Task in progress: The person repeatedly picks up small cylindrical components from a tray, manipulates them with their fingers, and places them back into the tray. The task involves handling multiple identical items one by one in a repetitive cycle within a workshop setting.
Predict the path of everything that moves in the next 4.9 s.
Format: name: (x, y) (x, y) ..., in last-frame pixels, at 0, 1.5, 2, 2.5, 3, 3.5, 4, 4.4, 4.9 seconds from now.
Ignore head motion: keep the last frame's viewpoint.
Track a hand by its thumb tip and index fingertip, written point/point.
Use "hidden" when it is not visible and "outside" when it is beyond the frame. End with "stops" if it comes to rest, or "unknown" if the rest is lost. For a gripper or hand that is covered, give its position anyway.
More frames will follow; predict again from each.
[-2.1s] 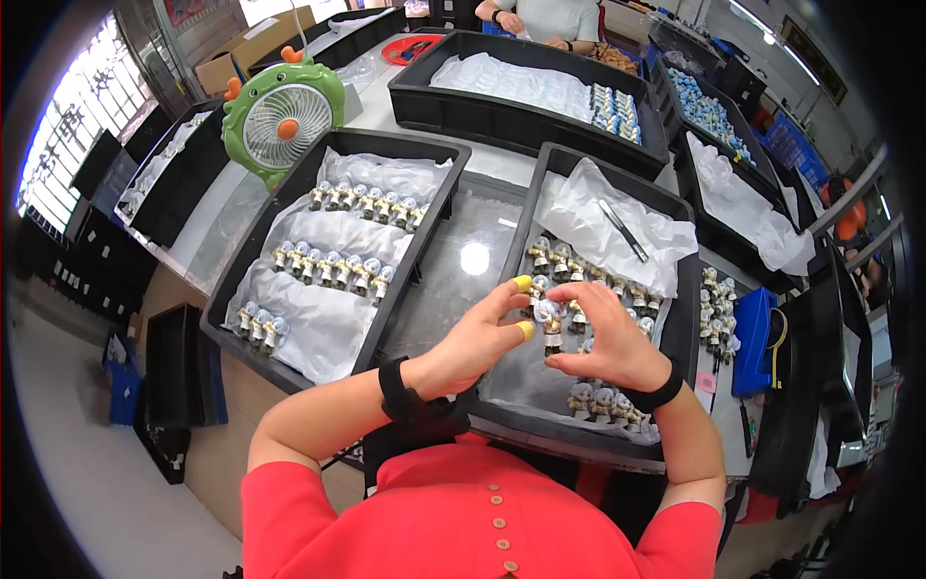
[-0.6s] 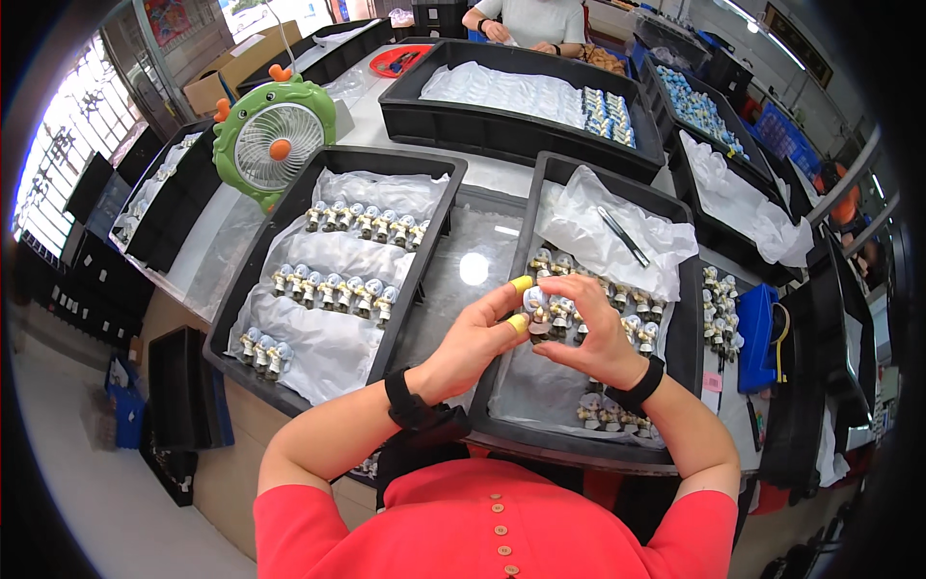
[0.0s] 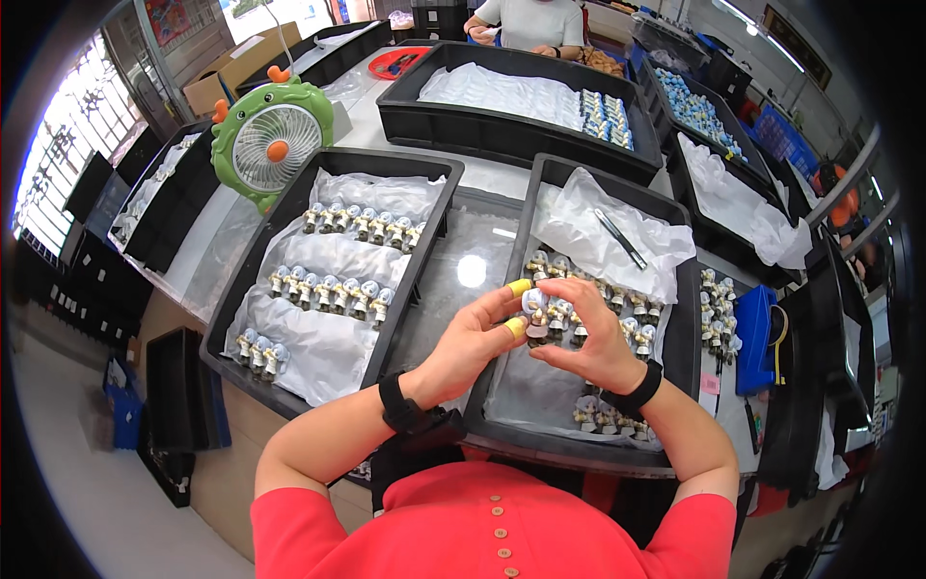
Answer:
small white and gold figurine with pale blue hair: (535, 316) (539, 329) (530, 347) (531, 343) (530, 337) (522, 324) (523, 319) (530, 303) (535, 311)
left hand: (523, 321)/(530, 285) (523, 325)/(550, 297) (518, 310)/(557, 313) (514, 310)/(552, 318) (512, 305)/(551, 312) (505, 299)/(541, 298) (499, 296)/(528, 299) (515, 310)/(519, 282) (526, 326)/(522, 281)
right hand: (541, 350)/(546, 285) (537, 367)/(557, 284) (526, 387)/(538, 292) (526, 385)/(543, 284) (530, 375)/(532, 304) (532, 366)/(539, 312) (536, 357)/(550, 330) (548, 339)/(560, 312) (550, 334)/(539, 304)

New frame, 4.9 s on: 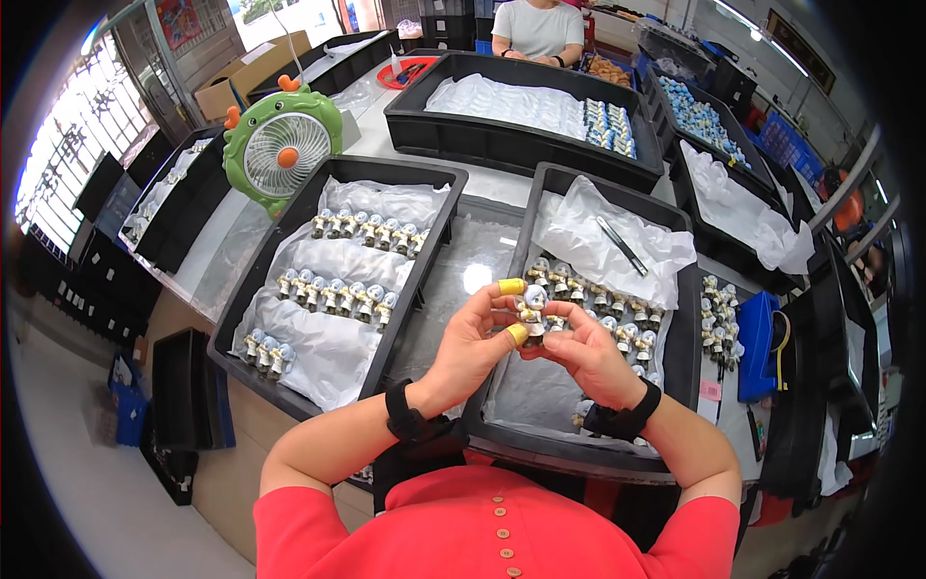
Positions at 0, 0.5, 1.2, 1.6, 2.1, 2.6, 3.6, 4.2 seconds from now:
small white and gold figurine with pale blue hair: (532, 314) (534, 323) (544, 323) (436, 299) (303, 361) (301, 363) stops
small white and gold figurine with pale blue hair: hidden hidden hidden hidden hidden hidden (578, 391) (540, 315)
left hand: (525, 330)/(522, 285) (529, 343)/(529, 302) (555, 340)/(541, 300) (438, 326)/(443, 278) (289, 366)/(308, 344) (298, 364)/(297, 350) (533, 401)/(552, 352) (541, 351)/(537, 295)
right hand: (549, 338)/(539, 308) (544, 343)/(522, 320) (548, 346)/(549, 310) (544, 367)/(540, 307) (547, 357)/(542, 301) (559, 342)/(553, 286) (586, 408)/(580, 383) (552, 330)/(545, 289)

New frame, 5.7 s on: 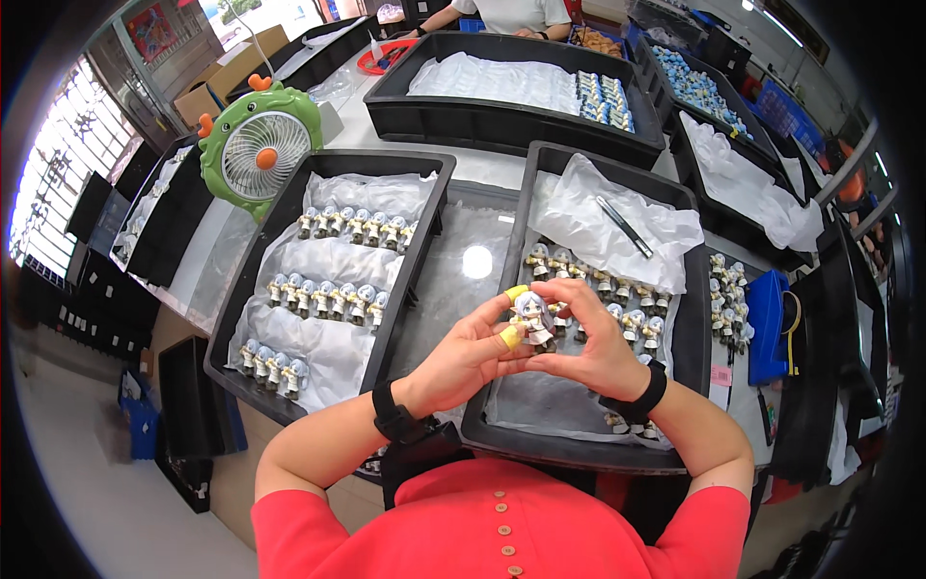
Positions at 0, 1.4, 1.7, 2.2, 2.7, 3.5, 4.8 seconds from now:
small white and gold figurine with pale blue hair: (534, 320) (537, 338) stops
left hand: (518, 326)/(534, 291) (525, 331)/(551, 300) (524, 328)/(551, 300) (525, 327)/(550, 299) (520, 326)/(546, 295) (519, 342)/(543, 306) (524, 344)/(542, 295)
right hand: (537, 365)/(539, 287) (525, 388)/(543, 278) (524, 389)/(544, 280) (524, 391)/(542, 281) (547, 355)/(547, 280) (555, 331)/(547, 290) (565, 322)/(553, 294)

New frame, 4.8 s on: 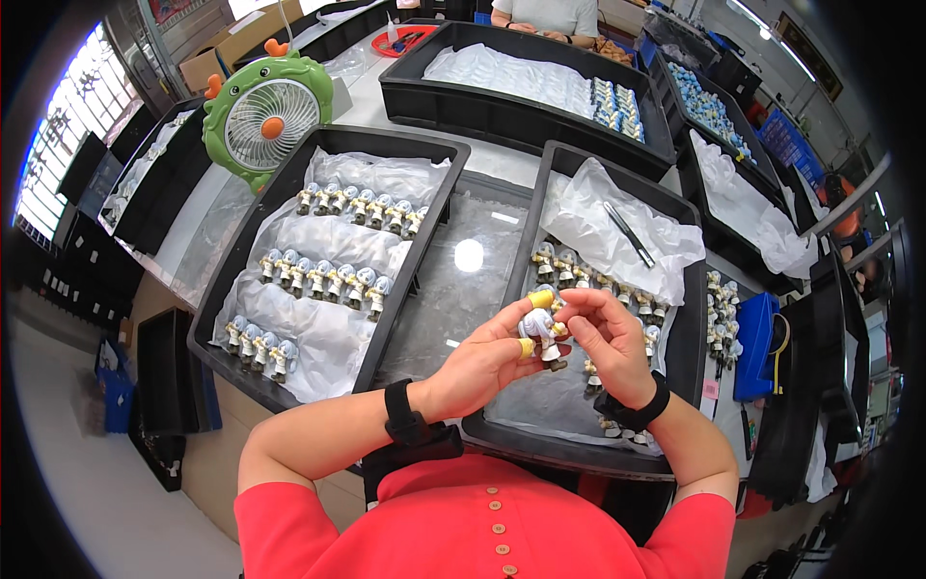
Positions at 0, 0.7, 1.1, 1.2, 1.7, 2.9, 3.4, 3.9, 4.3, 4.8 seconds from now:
small white and gold figurine with pale blue hair: (544, 337) (544, 335) (547, 325) (551, 326) (544, 332) (547, 336) (547, 339) (543, 340) (543, 316) (551, 320)
right hand: (574, 323)/(564, 295) (570, 323)/(564, 293) (578, 309)/(570, 279) (580, 314)/(573, 282) (568, 334)/(567, 283) (568, 340)/(570, 287) (569, 339)/(570, 289) (572, 338)/(570, 290) (554, 347)/(566, 286) (571, 328)/(559, 286)

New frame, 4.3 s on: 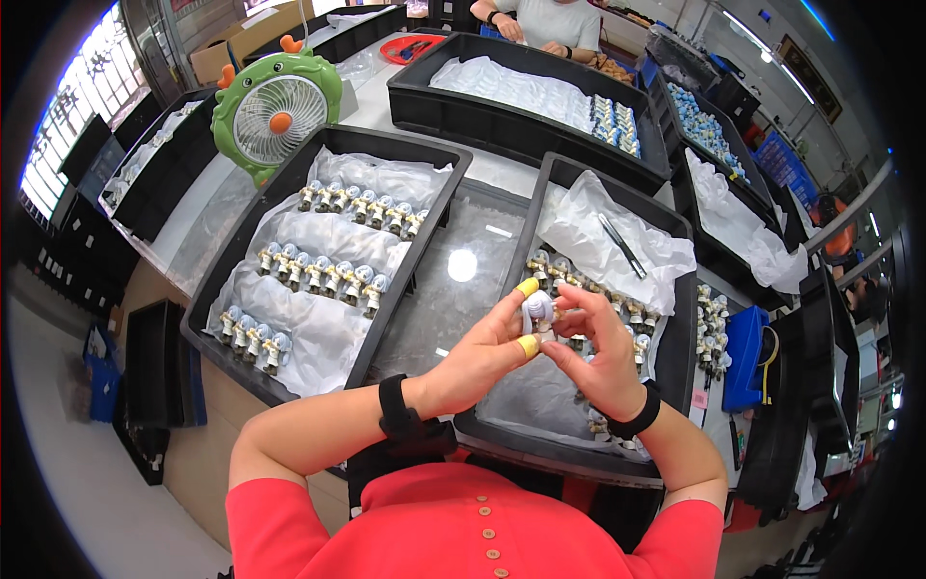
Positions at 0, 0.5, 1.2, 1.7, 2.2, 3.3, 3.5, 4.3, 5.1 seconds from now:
small white and gold figurine with pale blue hair: (538, 317) (546, 323) (509, 323) hidden hidden hidden hidden hidden (298, 363)
small white and gold figurine with pale blue hair: (585, 384) (585, 384) (585, 384) (585, 384) (585, 384) hidden hidden (552, 314) (538, 330)
left hand: (535, 337)/(539, 283) (543, 347)/(544, 295) (511, 327)/(503, 286) (294, 352)/(310, 331) (299, 359)/(308, 330) (380, 348)/(375, 329) (485, 409)/(488, 395) (525, 318)/(528, 284) (531, 341)/(539, 293)
right hand: (548, 347)/(562, 288) (565, 329)/(554, 289) (551, 353)/(547, 299) (562, 339)/(561, 284) (561, 340)/(559, 285) (582, 390)/(578, 364) (571, 382)/(565, 356) (532, 350)/(562, 270) (538, 368)/(553, 290)

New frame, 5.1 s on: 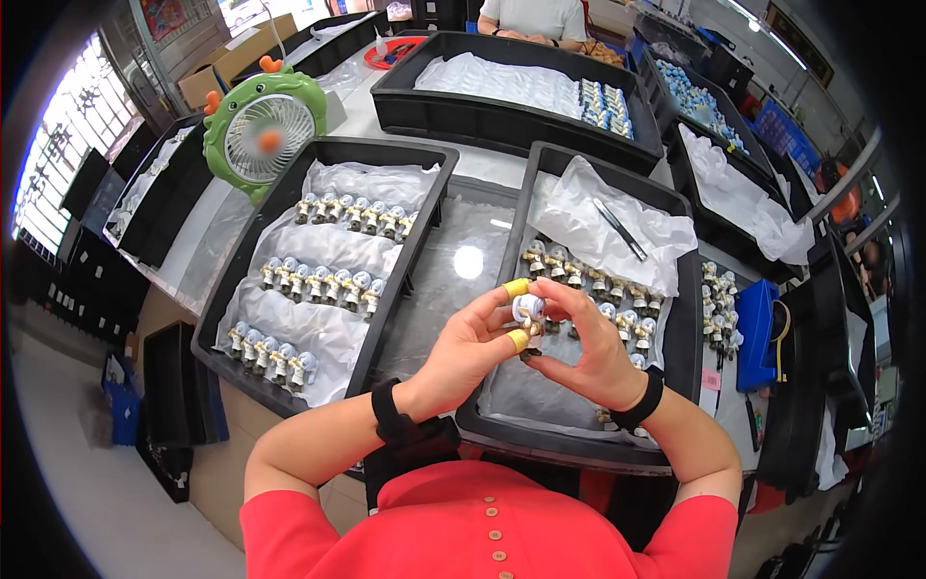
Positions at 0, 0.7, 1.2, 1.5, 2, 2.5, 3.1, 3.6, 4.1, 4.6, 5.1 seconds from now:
small white and gold figurine with pale blue hair: (530, 323) (529, 315) (533, 308) (533, 305) (537, 300) (548, 290) (542, 297) (540, 298) (533, 307) (532, 324) (531, 336)
left hand: (525, 335)/(530, 285) (527, 330)/(526, 280) (528, 331)/(525, 272) (528, 330)/(523, 270) (527, 332)/(521, 271) (524, 337)/(524, 275) (530, 337)/(528, 279) (525, 333)/(522, 284) (529, 330)/(519, 281) (511, 307)/(536, 287) (507, 303)/(546, 298)
right hand: (536, 361)/(541, 282) (532, 354)/(544, 276) (537, 341)/(547, 274) (533, 342)/(548, 267) (537, 335)/(553, 262) (547, 324)/(566, 253) (537, 334)/(562, 253) (537, 339)/(557, 250) (533, 346)/(543, 270) (529, 365)/(550, 277) (517, 381)/(544, 282)

